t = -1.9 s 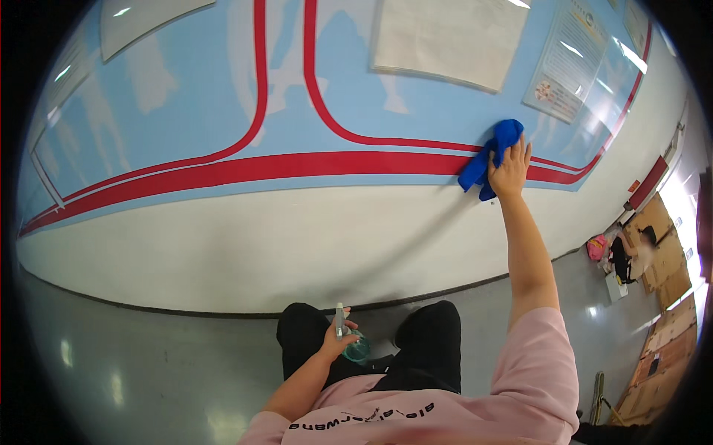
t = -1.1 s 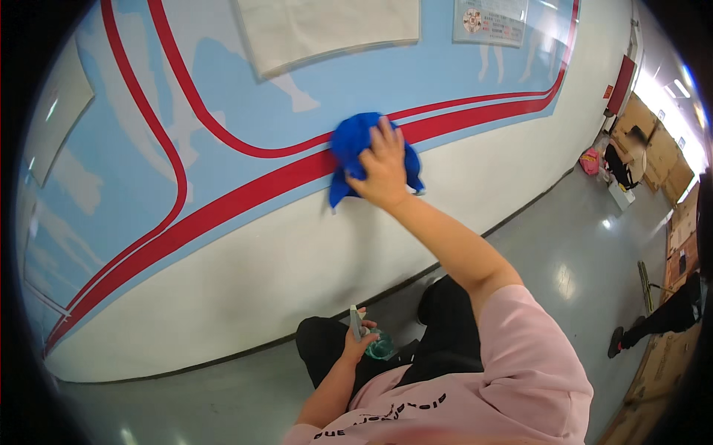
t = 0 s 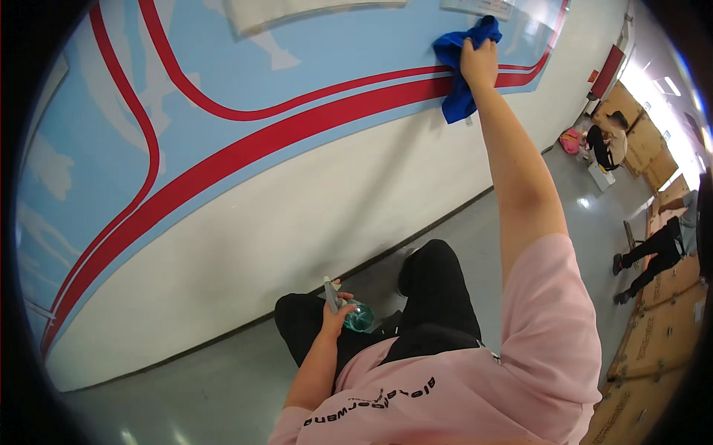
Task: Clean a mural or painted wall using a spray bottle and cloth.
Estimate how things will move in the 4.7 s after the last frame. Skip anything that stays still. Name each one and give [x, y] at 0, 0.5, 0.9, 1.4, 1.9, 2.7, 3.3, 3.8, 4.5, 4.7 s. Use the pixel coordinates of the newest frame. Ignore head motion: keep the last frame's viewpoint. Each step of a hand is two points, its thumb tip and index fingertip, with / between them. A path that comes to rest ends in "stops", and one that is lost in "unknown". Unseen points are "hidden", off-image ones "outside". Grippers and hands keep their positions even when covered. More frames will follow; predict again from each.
blue cleaning cloth: [459, 65] [398, 48] [284, 68] [200, 71] outside [169, 182] [383, 56] [376, 62] [250, 108] [357, 58]
right hand: [465, 39]/[480, 39] [372, 63]/[388, 19] [285, 97]/[273, 58] [223, 69]/[209, 61] unknown

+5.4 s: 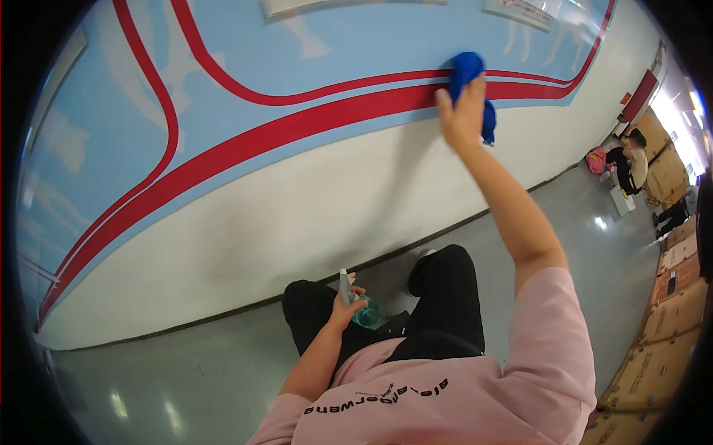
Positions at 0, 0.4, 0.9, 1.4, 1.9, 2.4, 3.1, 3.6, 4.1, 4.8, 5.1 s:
blue cleaning cloth: [469, 87] [293, 163] [372, 141] [439, 178] [425, 255] [401, 287] [383, 97] [357, 123] [342, 64] [481, 29] [440, 44]
right hand: [433, 91]/[456, 74] [265, 199]/[252, 180] [362, 163]/[355, 150] [474, 159]/[458, 152] [431, 211]/[400, 225] [406, 270]/[400, 241] [383, 77]/[388, 34] [353, 134]/[327, 117] [350, 58]/[307, 36] [514, 1]/outside [457, 7]/outside

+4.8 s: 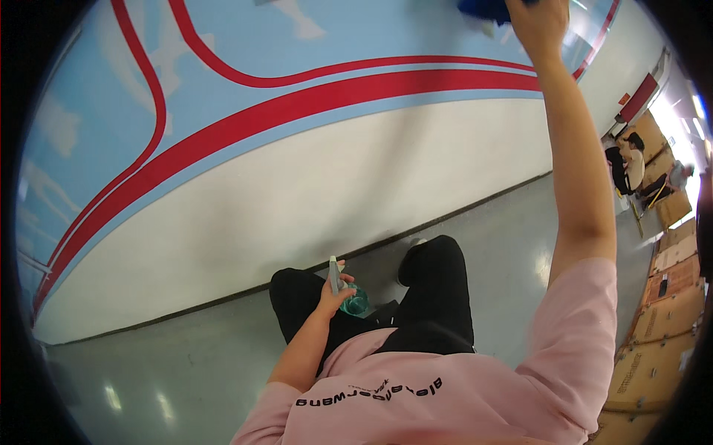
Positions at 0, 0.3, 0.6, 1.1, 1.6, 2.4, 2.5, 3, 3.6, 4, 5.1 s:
blue cleaning cloth: [486, 10] [442, 24] [472, 85] [314, 121] [470, 109] [332, 99] [325, 99] [254, 156] [283, 99] [447, 35] [499, 46]
right hand: outside outside [475, 86]/[481, 65] [322, 132]/[314, 110] [469, 102]/[477, 87] [331, 106]/[346, 75] [324, 110]/[337, 78] [265, 160]/[250, 136] [284, 120]/[247, 109] [439, 47]/[427, 17] [501, 50]/[502, 24]

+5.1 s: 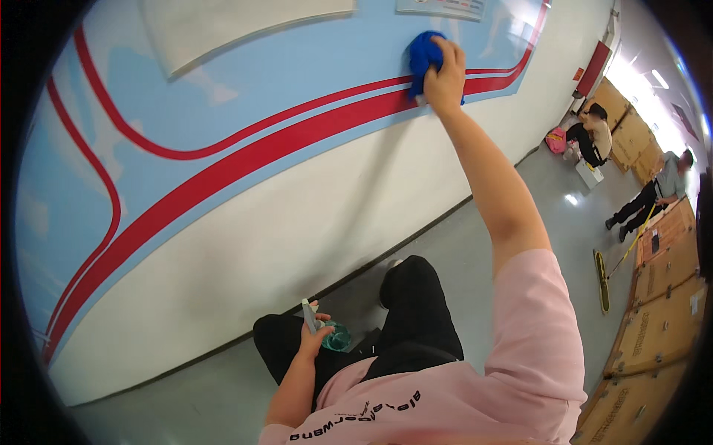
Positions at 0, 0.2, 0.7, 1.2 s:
blue cleaning cloth: [427, 65] [464, 59] [467, 61] [503, 93]
left hand: [329, 330]/[313, 304] [328, 331]/[313, 304] [320, 335]/[306, 311] [316, 340]/[302, 316]
right hand: [430, 68]/[427, 41] [462, 61]/[474, 44] [460, 65]/[472, 44] [498, 76]/[509, 70]

